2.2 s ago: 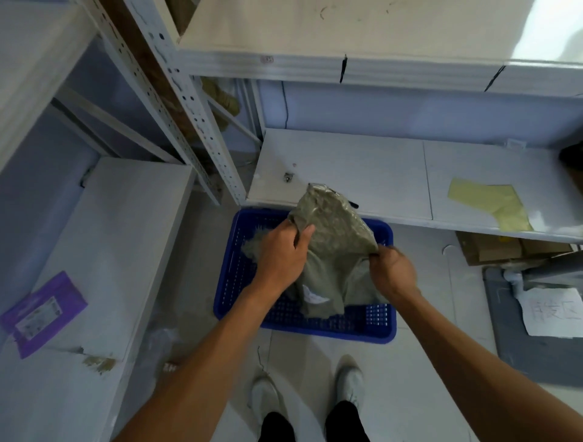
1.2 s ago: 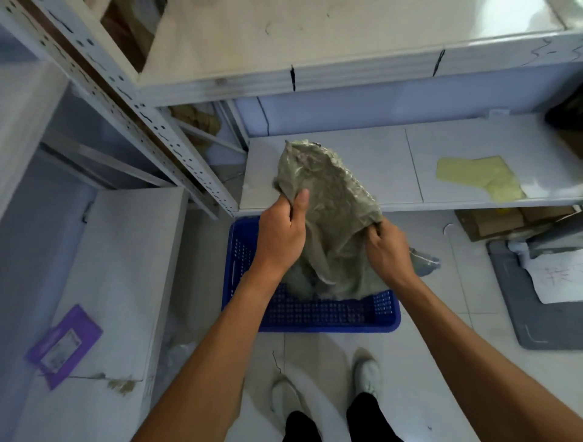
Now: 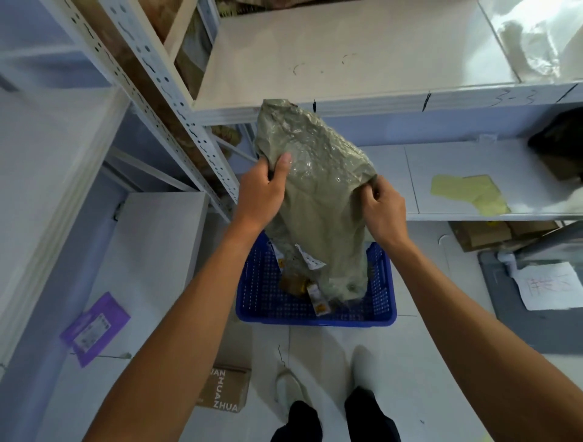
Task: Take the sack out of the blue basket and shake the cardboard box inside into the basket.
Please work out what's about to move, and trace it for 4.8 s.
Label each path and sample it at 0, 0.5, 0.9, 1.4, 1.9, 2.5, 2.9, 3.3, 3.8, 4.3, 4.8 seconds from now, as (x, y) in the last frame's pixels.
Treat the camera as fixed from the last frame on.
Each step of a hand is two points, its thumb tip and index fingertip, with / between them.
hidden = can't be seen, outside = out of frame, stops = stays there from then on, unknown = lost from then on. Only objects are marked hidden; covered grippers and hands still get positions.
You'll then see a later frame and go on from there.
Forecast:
gray-green woven sack: (319, 200) (308, 210) (307, 203) (298, 196) (300, 232) (298, 219) (293, 200) (280, 195) (283, 198) (306, 246) (274, 244)
bunch of small cardboard boxes: (308, 292) (309, 334) stops
left hand: (289, 154)/(284, 180) (248, 153)/(246, 185) (240, 153)/(241, 173) (213, 145)/(220, 140) (213, 164)/(203, 186) (294, 214)/(289, 200) (247, 152)/(262, 157) (231, 167)/(244, 172) (239, 187)/(251, 193) (278, 239)/(275, 234) (221, 186)/(202, 158)
right hand: (367, 181)/(360, 189) (357, 181)/(365, 175) (365, 162)/(369, 156) (357, 180)/(387, 154) (387, 203)/(393, 224) (314, 164)/(291, 180) (330, 231)/(353, 195) (322, 227)/(321, 221) (338, 184)/(326, 185) (343, 190)/(327, 187) (305, 218)/(325, 159)

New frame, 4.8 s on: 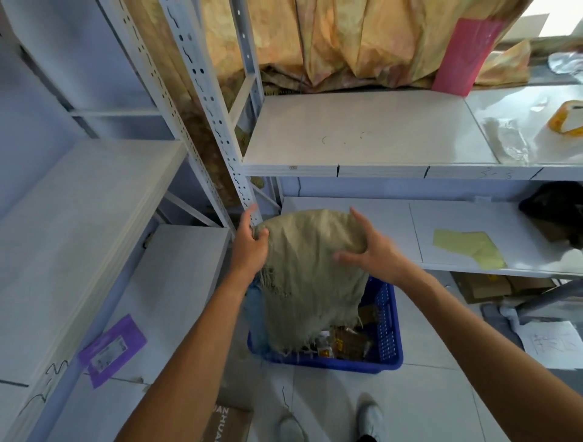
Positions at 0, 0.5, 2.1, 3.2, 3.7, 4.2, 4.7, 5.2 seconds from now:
gray-green woven sack: (308, 273) (318, 300) (340, 255) (439, 278) (448, 292) (442, 309) (433, 331) (448, 334)
left hand: (270, 225)/(257, 203) (291, 254)/(279, 264) (308, 271)/(322, 284) (407, 274)/(411, 278) (425, 288)/(429, 291) (424, 309)/(410, 300) (420, 324)/(414, 324) (438, 328)/(432, 326)
right hand: (335, 254)/(351, 211) (353, 244)/(362, 251) (335, 252)/(342, 251) (445, 297)/(443, 265) (463, 302)/(475, 288) (443, 313)/(454, 311) (428, 331)/(436, 326) (440, 329)/(452, 326)

